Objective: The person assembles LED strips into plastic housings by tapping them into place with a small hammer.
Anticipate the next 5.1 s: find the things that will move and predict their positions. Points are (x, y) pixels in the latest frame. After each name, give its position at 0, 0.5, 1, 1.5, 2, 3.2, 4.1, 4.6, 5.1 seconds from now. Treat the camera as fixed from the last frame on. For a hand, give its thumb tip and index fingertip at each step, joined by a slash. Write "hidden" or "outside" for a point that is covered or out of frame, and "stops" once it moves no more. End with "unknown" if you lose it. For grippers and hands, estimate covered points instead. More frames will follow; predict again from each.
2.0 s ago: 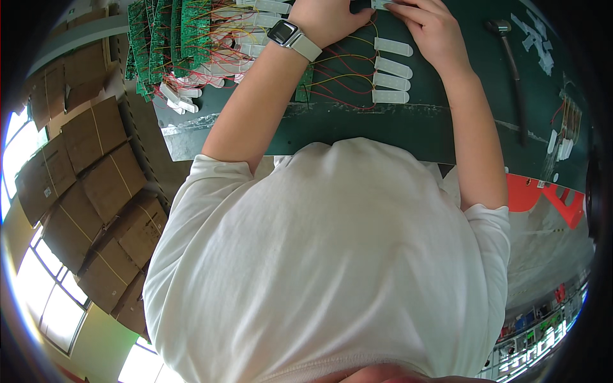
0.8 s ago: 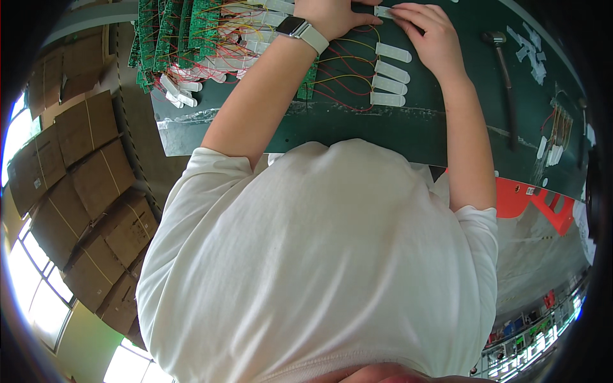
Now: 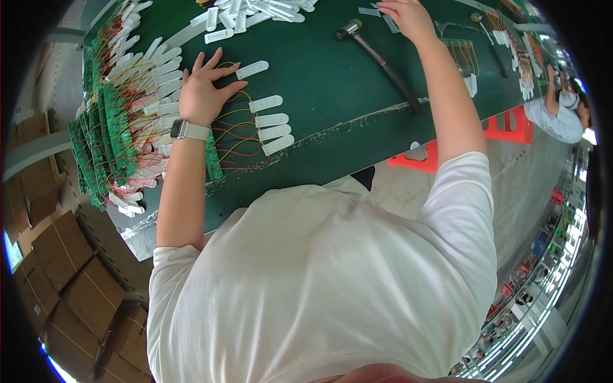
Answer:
small hammer with black handle: (383, 65) (383, 65) (383, 65) (383, 65) (383, 65) (315, 67) (337, 57) stops
translucent plastic cover: (386, 10) (303, 49) (264, 62) (263, 62) (259, 64) stops
right hand: (387, 10)/(382, 4) (315, 50)/(306, 43) (265, 67)/(257, 55) (265, 66)/(258, 55) (261, 65)/(257, 57) (326, 82)/(320, 71) (334, 59)/(333, 45) (268, 69)/(261, 58) (266, 65)/(259, 55)

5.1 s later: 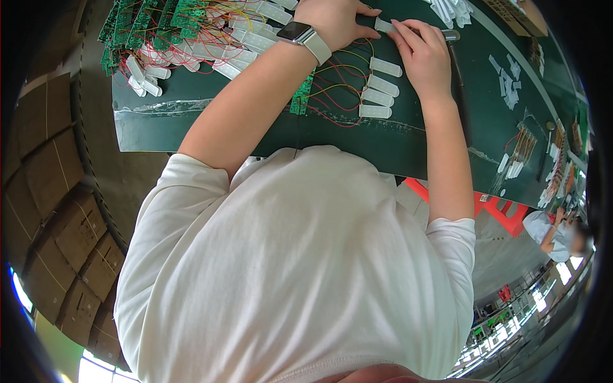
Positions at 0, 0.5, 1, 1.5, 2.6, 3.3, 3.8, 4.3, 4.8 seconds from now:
small hammer with black handle: (459, 80) (459, 80) (462, 83) (411, 71) (473, 100) stops
green circuit board with wired LED strips: (303, 93) (303, 93) (303, 93) (303, 93) (303, 93) (307, 62) (184, 6) outside hidden
left hand: (371, 34)/(373, 9) (373, 34)/(376, 9) (371, 33)/(372, 10) (368, 32)/(369, 9) (289, 46)/(279, 37) (309, 41)/(296, 40) outside outside (263, 124)/(279, 99)
right hand: (393, 33)/(394, 21) (395, 36)/(398, 19) (457, 91)/(465, 88) (421, 80)/(421, 73) (465, 106)/(474, 101) (459, 106)/(467, 95) (461, 109)/(468, 97) (459, 117)/(469, 107) (524, 63)/(528, 66)

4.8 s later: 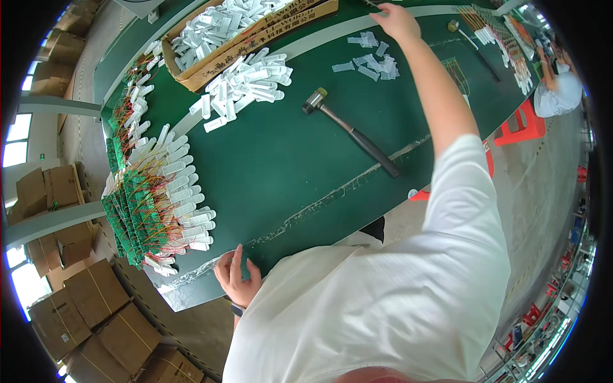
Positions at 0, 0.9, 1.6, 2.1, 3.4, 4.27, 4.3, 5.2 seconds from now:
green circuit board with wired LED strips: hidden hidden (250, 211) (215, 191) (223, 198) stops
white plastic housing: hidden hidden hidden hidden (326, 186) (309, 201) (310, 202) (299, 189)
white plastic housing: hidden hidden hidden hidden (318, 187) (315, 172) stops
left hand: (242, 263)/(236, 246) (236, 272)/(223, 255) (271, 220)/(273, 213) (238, 217)/(221, 210) (247, 220)/(249, 218) (245, 212)/(243, 211) (245, 213)/(243, 212) (254, 213)/(253, 213)
right hand: (376, 16)/(382, 12) outside (292, 227)/(283, 219) (277, 100)/(274, 85) (327, 176)/(324, 171) (325, 186)/(316, 190) (325, 185)/(316, 188) (308, 194)/(302, 177)

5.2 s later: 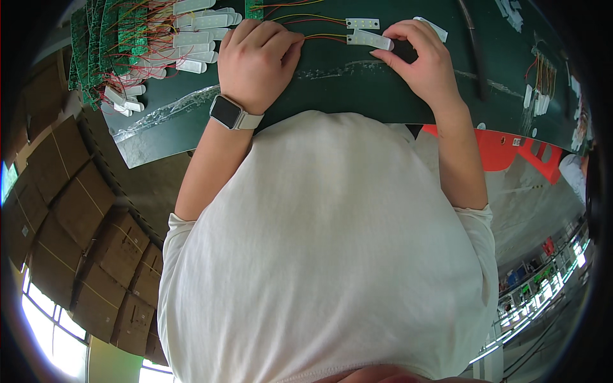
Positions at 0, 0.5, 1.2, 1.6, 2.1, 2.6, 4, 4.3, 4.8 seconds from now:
white plastic housing: (373, 39) (373, 40) (374, 38) (370, 38) (359, 36) (352, 34) (346, 33) (347, 33) (357, 32)
left hand: (296, 39)/(296, 38) (301, 34)/(303, 32) (330, 42)/(330, 32) (332, 45)/(332, 39) (332, 45)/(328, 32) (335, 43)/(336, 21) (333, 48)/(333, 21) (333, 50)/(335, 20) (332, 54)/(334, 21)
right hand: (379, 51)/(387, 29) (380, 52)/(366, 41) (384, 49)/(368, 37) (383, 52)/(365, 39) (380, 45)/(357, 35) (374, 43)/(352, 34) (366, 39)/(357, 31) (363, 38)/(349, 27) (379, 30)/(381, 14)

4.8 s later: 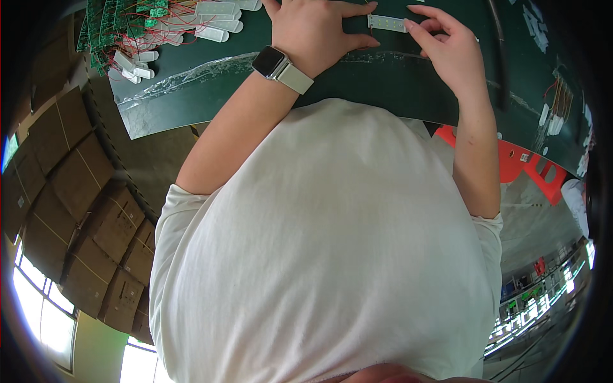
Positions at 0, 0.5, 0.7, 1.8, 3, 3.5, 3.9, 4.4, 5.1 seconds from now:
right hand: (413, 25)/(415, 10) (401, 25)/(407, 25) (396, 25)/(406, 24) (395, 26)/(409, 24) (389, 27)/(408, 25) (392, 27)/(407, 23) stops

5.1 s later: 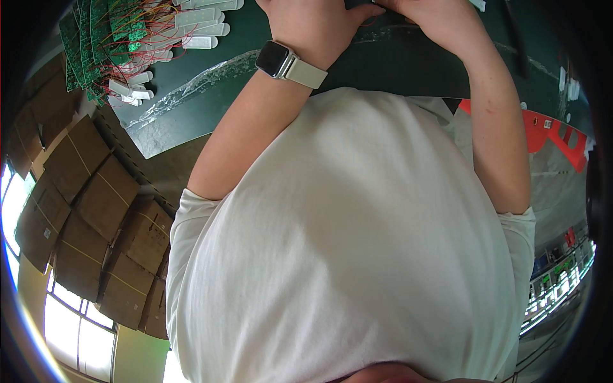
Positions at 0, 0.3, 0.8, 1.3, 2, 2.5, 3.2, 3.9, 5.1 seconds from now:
small hammer with black handle: (512, 15) (512, 15) (512, 15) (512, 15) (512, 15) (512, 15) (512, 15) (512, 15) (519, 31)
right hand: outside outside (401, 8)/outside unknown

